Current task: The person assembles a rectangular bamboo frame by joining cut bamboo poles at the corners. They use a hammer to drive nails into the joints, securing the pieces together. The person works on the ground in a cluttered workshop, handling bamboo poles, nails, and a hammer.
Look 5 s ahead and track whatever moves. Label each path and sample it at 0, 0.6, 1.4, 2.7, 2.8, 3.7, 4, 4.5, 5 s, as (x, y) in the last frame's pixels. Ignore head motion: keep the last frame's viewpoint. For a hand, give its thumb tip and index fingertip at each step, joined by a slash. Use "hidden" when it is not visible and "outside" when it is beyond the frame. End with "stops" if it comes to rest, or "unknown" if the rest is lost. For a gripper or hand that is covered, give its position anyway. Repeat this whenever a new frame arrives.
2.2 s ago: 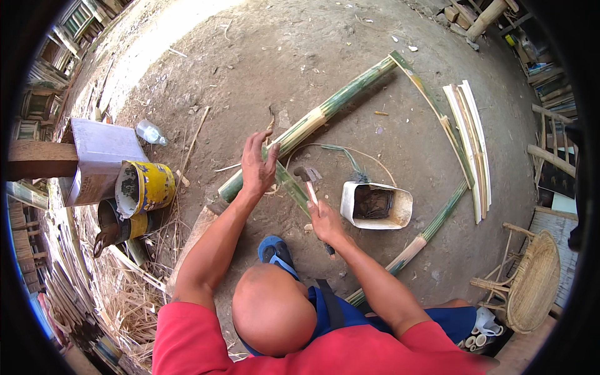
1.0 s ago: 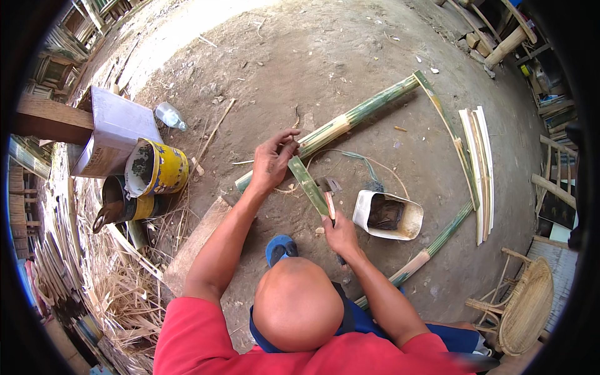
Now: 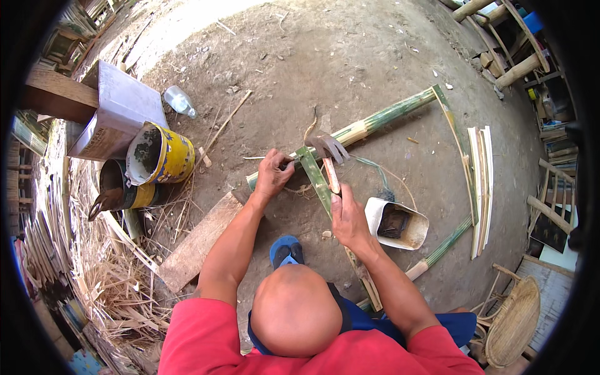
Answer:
claw hammer: (331, 173) (330, 194) (328, 175) (320, 186) (321, 164) (328, 171) (393, 157) (442, 231) (372, 167)
white plastic nail container: (397, 225) (397, 225) (397, 225) (397, 225) (397, 225) (397, 225) (397, 225) (401, 217) (240, 79)
left hand: (291, 163)/(289, 160) (289, 151)/(288, 148) (300, 156)/(298, 151) (285, 160)/(291, 144) (285, 160)/(291, 145) (274, 155)/(277, 135) (275, 143)/(275, 132) (382, 188)/(389, 182) (218, 105)/(212, 97)
right hand: (334, 198)/(335, 184) (331, 210)/(337, 207) (330, 188)/(336, 181) (324, 195)/(333, 187) (326, 191)/(334, 187) (327, 190)/(336, 188) (394, 179)/(399, 180) (436, 242)/(437, 244) (376, 186)/(381, 183)

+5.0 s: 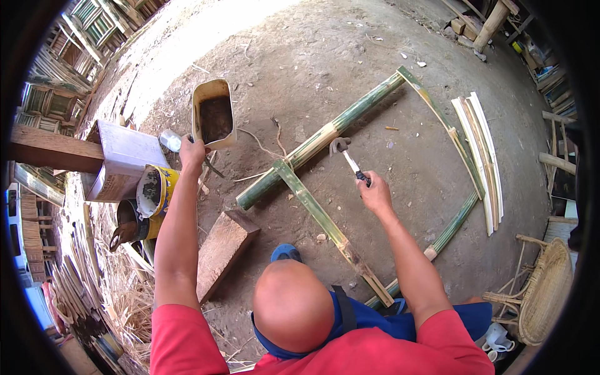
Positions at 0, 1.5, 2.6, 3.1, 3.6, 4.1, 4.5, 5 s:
white plastic nail container: (214, 114) (193, 135) hidden hidden hidden hidden hidden hidden
left hand: (201, 140)/(196, 134) (217, 132)/(204, 131) outside/(396, 370) outside outside outside unknown
right hand: (360, 182)/(365, 178) (286, 123)/(288, 97) outside outside outside outside unknown

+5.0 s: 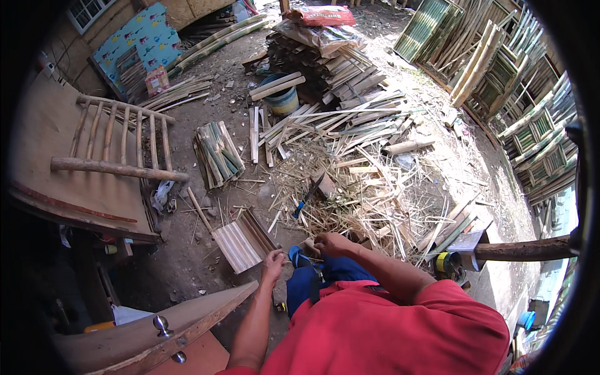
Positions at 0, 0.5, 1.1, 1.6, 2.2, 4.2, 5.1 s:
hand saw with blue handle: (307, 197) (307, 197) (307, 197) (307, 197) (307, 197) (329, 296) (333, 294)
long split bamboo strip: (352, 112) (352, 112) (352, 112) (343, 114) (355, 132) (359, 311) (366, 283)
left hand: (283, 253)/(283, 251) (257, 180)/(258, 180) (280, 131)/(280, 133) (300, 126)/(301, 118) (309, 143)/(313, 145) (323, 296)/(327, 293) (335, 224)/(341, 220)
right hand: (317, 246)/(317, 242) (282, 167)/(284, 171) (300, 123)/(300, 126) (299, 148)/(298, 150) (308, 168)/(307, 171) (316, 298)/(316, 290) (346, 260)/(347, 263)

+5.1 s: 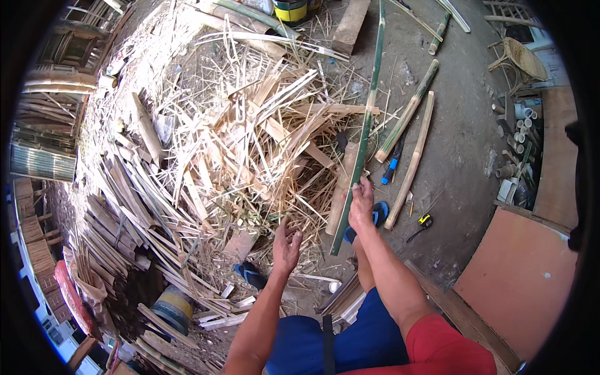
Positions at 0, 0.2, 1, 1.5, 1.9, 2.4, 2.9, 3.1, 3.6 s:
long split bamboo strip: (367, 122) (371, 92) hidden hidden (358, 96) stops
long split bamboo strip: (139, 231) (139, 231) (139, 231) (154, 247) (136, 269) (286, 157) (351, 120) (351, 101) (351, 101)
left hand: (301, 236)/(288, 222) (232, 273)/(228, 266) (192, 277)/(185, 275) (196, 281)/(197, 283) (199, 311)/(204, 313) (239, 289)/(234, 286) (341, 200)/(337, 182) (373, 198)/(374, 189) (390, 210)/(389, 207)
right hand: (352, 184)/(356, 177) (311, 188)/(322, 182) (208, 276)/(209, 274) (212, 274)/(216, 274) (188, 287)/(194, 286) (253, 240)/(259, 225) (405, 218)/(404, 219) (412, 221)/(413, 222) (409, 216)/(418, 219)

